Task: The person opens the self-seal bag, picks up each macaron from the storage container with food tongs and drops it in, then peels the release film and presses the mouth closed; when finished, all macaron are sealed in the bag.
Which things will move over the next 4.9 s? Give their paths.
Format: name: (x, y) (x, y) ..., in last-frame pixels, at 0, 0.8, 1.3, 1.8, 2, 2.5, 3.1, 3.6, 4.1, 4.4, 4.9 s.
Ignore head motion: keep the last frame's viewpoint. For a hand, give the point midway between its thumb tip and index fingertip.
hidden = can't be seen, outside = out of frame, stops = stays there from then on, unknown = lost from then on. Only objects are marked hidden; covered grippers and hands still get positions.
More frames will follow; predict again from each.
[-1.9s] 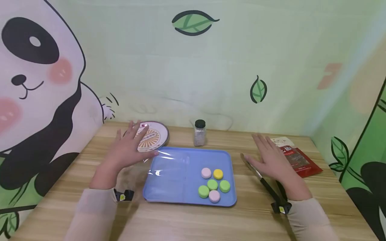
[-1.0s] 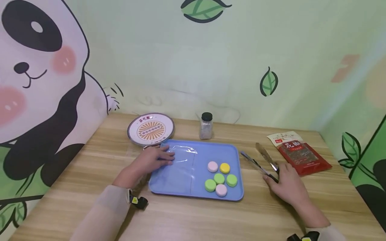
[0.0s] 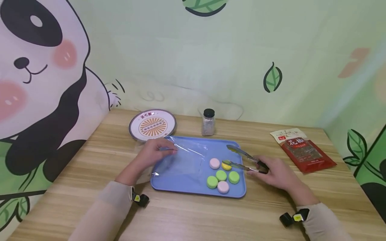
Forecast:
clear self-seal plastic bag: (174, 159) (176, 158) (178, 162) (169, 167) (171, 166) (180, 160) stops
metal food tongs: (247, 161) (241, 161) (198, 151) (188, 157) (188, 161) (235, 149) (238, 162) (233, 165) (235, 160) stops
yellow macaron: (226, 165) (222, 156) hidden hidden hidden (170, 164) stops
pink macaron: (215, 163) (215, 163) (215, 163) (215, 163) (215, 163) (215, 163) (215, 163) (215, 161) (219, 152) stops
left hand: (176, 149) (175, 145) (184, 144) (184, 145) (183, 144) (176, 141) (178, 145) stops
right hand: (244, 165) (239, 163) (203, 156) (186, 154) (185, 154) (232, 155) (235, 163) (231, 163) (232, 160) stops

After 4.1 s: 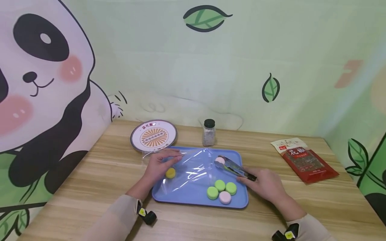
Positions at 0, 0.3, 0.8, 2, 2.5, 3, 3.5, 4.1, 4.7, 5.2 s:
metal food tongs: (236, 169) (235, 169) (235, 170) (201, 168) (197, 168) (197, 169) (196, 170) (196, 169) (236, 162) (252, 179)
pink macaron: (220, 161) (220, 161) (219, 162) (182, 167) (181, 163) (180, 166) stops
right hand: (233, 169) (234, 169) (233, 169) (202, 166) (197, 167) (198, 167) (198, 166) (200, 165) (234, 162) (248, 180)

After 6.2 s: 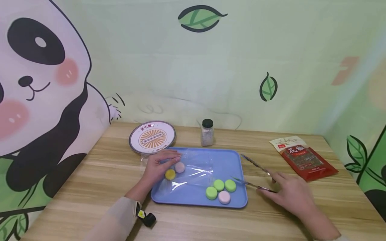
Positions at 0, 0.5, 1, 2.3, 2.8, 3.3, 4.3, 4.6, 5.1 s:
metal food tongs: (258, 177) (260, 174) (259, 176) (249, 179) (249, 181) (248, 182) (247, 177) (247, 178) (227, 181)
green macaron: (230, 185) (230, 185) (233, 171) (233, 172) (234, 171) (232, 172) (230, 166) (229, 165) (208, 170)
right hand: (254, 176) (254, 177) (254, 176) (247, 178) (246, 180) (245, 181) (246, 178) (245, 178) (226, 179)

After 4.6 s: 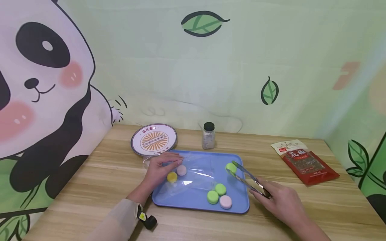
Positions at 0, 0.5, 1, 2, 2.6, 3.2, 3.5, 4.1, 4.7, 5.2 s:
metal food tongs: (249, 181) (228, 183) (211, 175) (196, 181) (199, 181) (228, 177) (254, 186) (254, 199) (249, 202) (252, 199)
green macaron: (230, 168) (210, 173) (194, 169) (181, 179) stops
pink macaron: (226, 202) (226, 202) (226, 202) (226, 202) (226, 202) (226, 202) (226, 202) (226, 202) (226, 198) (228, 193)
right hand: (247, 181) (227, 182) (212, 173) (199, 177) (200, 177) (224, 173) (248, 184) (250, 196) (247, 200) (248, 197)

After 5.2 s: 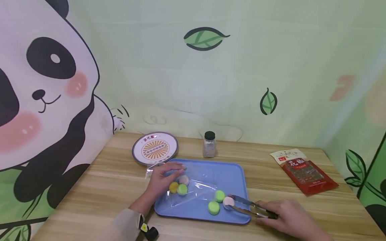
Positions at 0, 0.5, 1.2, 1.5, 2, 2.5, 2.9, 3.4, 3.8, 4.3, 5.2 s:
metal food tongs: (252, 208) (252, 206) (255, 200) (254, 196) (232, 190) (216, 186) (217, 186) (220, 185) (242, 185) (251, 191) (241, 195)
pink macaron: (229, 202) (229, 199) (231, 192) (232, 185) (210, 183) (197, 183) stops
right hand: (249, 205) (249, 203) (251, 198) (250, 195) (230, 189) (216, 183) (217, 183) (220, 182) (240, 185) (248, 189) (239, 193)

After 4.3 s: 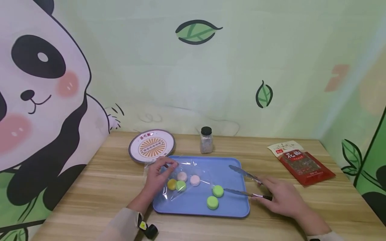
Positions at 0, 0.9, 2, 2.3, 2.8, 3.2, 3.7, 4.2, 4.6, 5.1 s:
metal food tongs: (249, 185) (239, 189) (241, 190) (245, 185) (248, 180) (240, 186) (223, 183) (209, 182) stops
green macaron: (218, 191) (218, 191) (222, 185) (228, 175) (229, 169) (221, 176) (204, 177) (189, 179) stops
left hand: (175, 161) (176, 162) (176, 162) (176, 163) (178, 164) (181, 167) stops
right hand: (246, 183) (237, 188) (241, 191) (245, 191) (246, 186) (240, 190) (226, 182) (213, 183) stops

